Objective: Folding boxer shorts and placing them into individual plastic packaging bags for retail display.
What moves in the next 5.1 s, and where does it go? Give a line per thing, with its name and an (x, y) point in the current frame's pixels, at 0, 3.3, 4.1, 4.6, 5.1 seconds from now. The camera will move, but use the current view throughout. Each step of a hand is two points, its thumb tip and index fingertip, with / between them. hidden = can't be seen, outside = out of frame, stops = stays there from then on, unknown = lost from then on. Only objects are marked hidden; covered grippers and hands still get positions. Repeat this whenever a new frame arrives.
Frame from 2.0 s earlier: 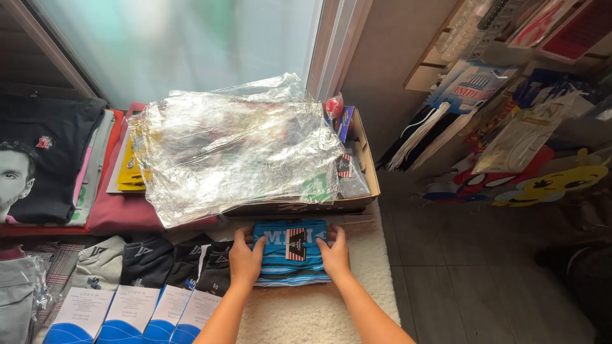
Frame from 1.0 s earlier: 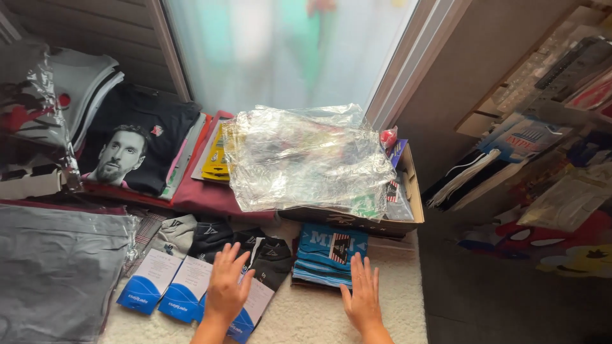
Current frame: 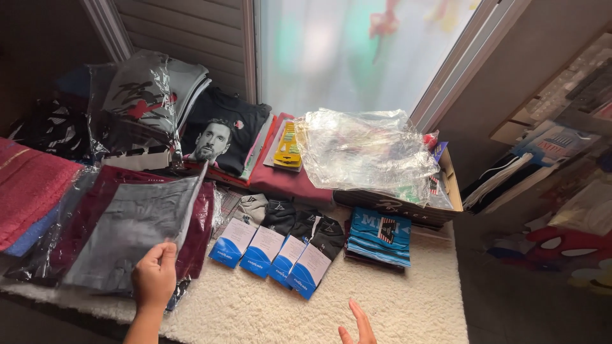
gray boxer shorts: (139, 234) outside outside outside outside
clear plastic bag: (137, 234) outside (268, 263) (331, 307) (350, 331)
left hand: (171, 247)/(173, 249) outside (252, 289)/(250, 283) outside outside
right hand: (342, 328)/(349, 303) outside outside outside/(442, 327) outside

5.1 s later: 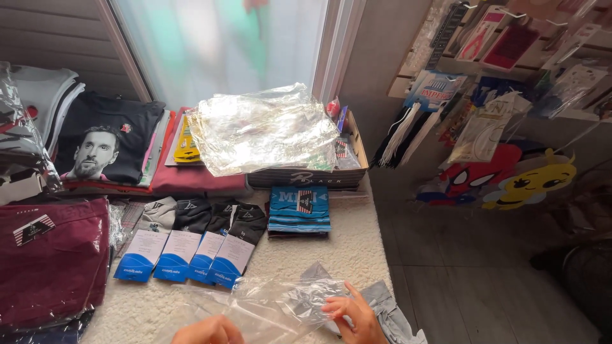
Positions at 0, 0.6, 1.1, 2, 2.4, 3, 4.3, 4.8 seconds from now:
gray boxer shorts: (368, 308) (368, 308) (368, 308) (368, 308) (368, 308) (368, 308) (322, 286) (315, 303)
clear plastic bag: (263, 311) (282, 309) (252, 304) (278, 256) (288, 247) (282, 144) (279, 126) (279, 126)
left hand: (241, 342)/outside (240, 326)/(242, 326) (175, 312)/(188, 312) (191, 276)/(160, 239) (225, 271)/(216, 240) (222, 174)/(215, 149) (316, 309)/(304, 287) (286, 312)/(285, 314)
right hand: (332, 312)/(330, 318) (342, 307)/(338, 313) (343, 328)/(344, 329) (366, 273)/(364, 275) (368, 267)/(366, 269) (361, 157)/(361, 159) (321, 311)/(329, 292) (329, 312)/(323, 293)

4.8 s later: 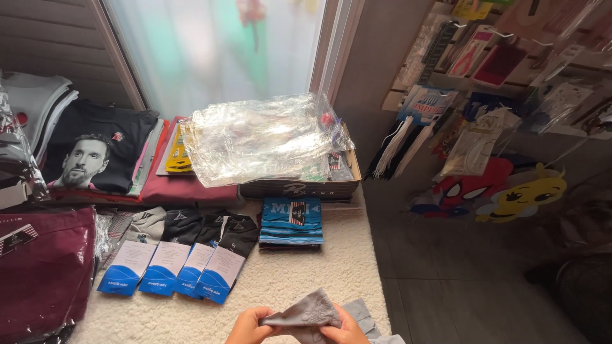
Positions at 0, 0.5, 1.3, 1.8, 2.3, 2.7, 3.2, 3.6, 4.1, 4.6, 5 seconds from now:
gray boxer shorts: (306, 317) (304, 333) (298, 314) (296, 314) (296, 318) (297, 317) (303, 304) (302, 303) (306, 306) stops
left hand: (277, 326)/(276, 329) (271, 297)/(278, 293) (229, 276)/(235, 271) outside/(227, 334) outside (248, 283)/(234, 288) (251, 268)/(242, 267) outside/(239, 343) (244, 335)/outside (243, 338)/outside (243, 323)/(233, 335)
right hand: (321, 326)/(315, 306) outside/(322, 320) outside (363, 333)/(376, 330) outside (343, 273)/(343, 273) (352, 259)/(358, 258) (359, 342)/(371, 333) outside outside outside

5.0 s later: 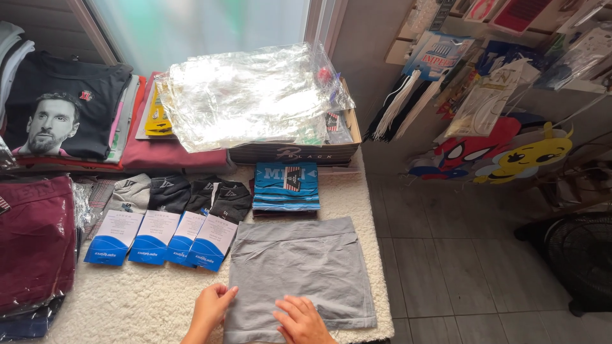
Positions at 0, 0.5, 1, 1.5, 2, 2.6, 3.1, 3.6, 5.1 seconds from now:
gray boxer shorts: (299, 275) (312, 274) (321, 276) (317, 273) (315, 276) (318, 271) (311, 275) (300, 276) (309, 286)
left hand: (237, 289)/(228, 301) (267, 276)/(262, 242) (294, 275)/(298, 246) (269, 238)/(267, 241) (272, 228)/(267, 233) (305, 275)/(296, 235) (300, 281)/(291, 253) (331, 241)/(317, 230) (325, 222)/(320, 222)
right hand: (276, 328)/(276, 314) (274, 326)/(273, 293) (286, 334)/(312, 287) (310, 328)/(307, 341) (271, 321)/(263, 310) (274, 335)/(258, 327) (360, 310)/(369, 302) (321, 315)/(313, 307) (335, 325)/(340, 340)

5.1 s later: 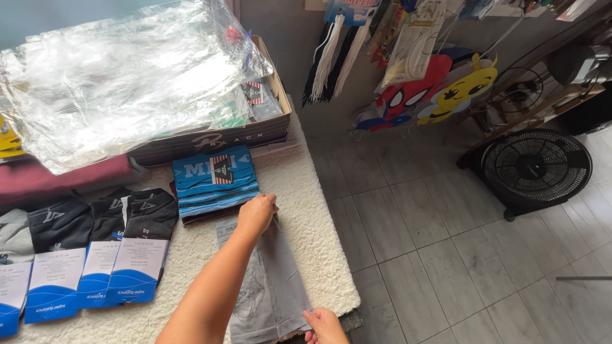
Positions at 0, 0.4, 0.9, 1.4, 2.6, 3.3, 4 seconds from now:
left hand: (272, 209)/(265, 212) (242, 216)/(246, 212) (232, 226)/(226, 224) (224, 223)/(221, 222) (259, 275)/(247, 239) (260, 221)/(252, 226) (261, 226)/(259, 211)
right hand: (304, 311)/(310, 325) (291, 323)/(303, 316) (239, 333)/(237, 339) outside (236, 339)/(224, 326) (311, 326)/(306, 303) (269, 339)/(271, 312)

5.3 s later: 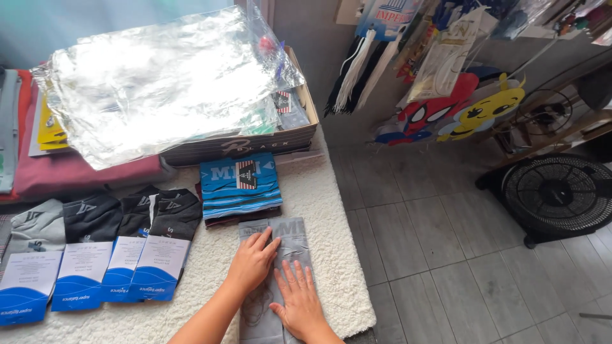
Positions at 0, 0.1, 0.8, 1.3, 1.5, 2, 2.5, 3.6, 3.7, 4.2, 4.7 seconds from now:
gray boxer shorts: (277, 279) (277, 277) (278, 281) (280, 285) (280, 283) (279, 286) (279, 303) (276, 284) (275, 284) (275, 283) (276, 295)
left hand: (275, 253)/(278, 237) (277, 253)/(279, 233) (274, 265)/(274, 237) (278, 338)/(281, 299) outside/(265, 337) (254, 330)/(276, 321) (258, 334)/(262, 337) (258, 271)/(258, 272) (258, 273)/(258, 272) (259, 298)/(250, 290) (313, 328)/(310, 299)
right hand: (266, 306)/(273, 270) (267, 305)/(275, 268) (276, 260)/(276, 235) (279, 265)/(273, 242) (314, 285)/(296, 277) (309, 320)/(291, 317) (307, 339)/(297, 342) (274, 296)/(282, 260) (260, 316)/(262, 274) (263, 315)/(262, 273) (303, 279)/(298, 290)

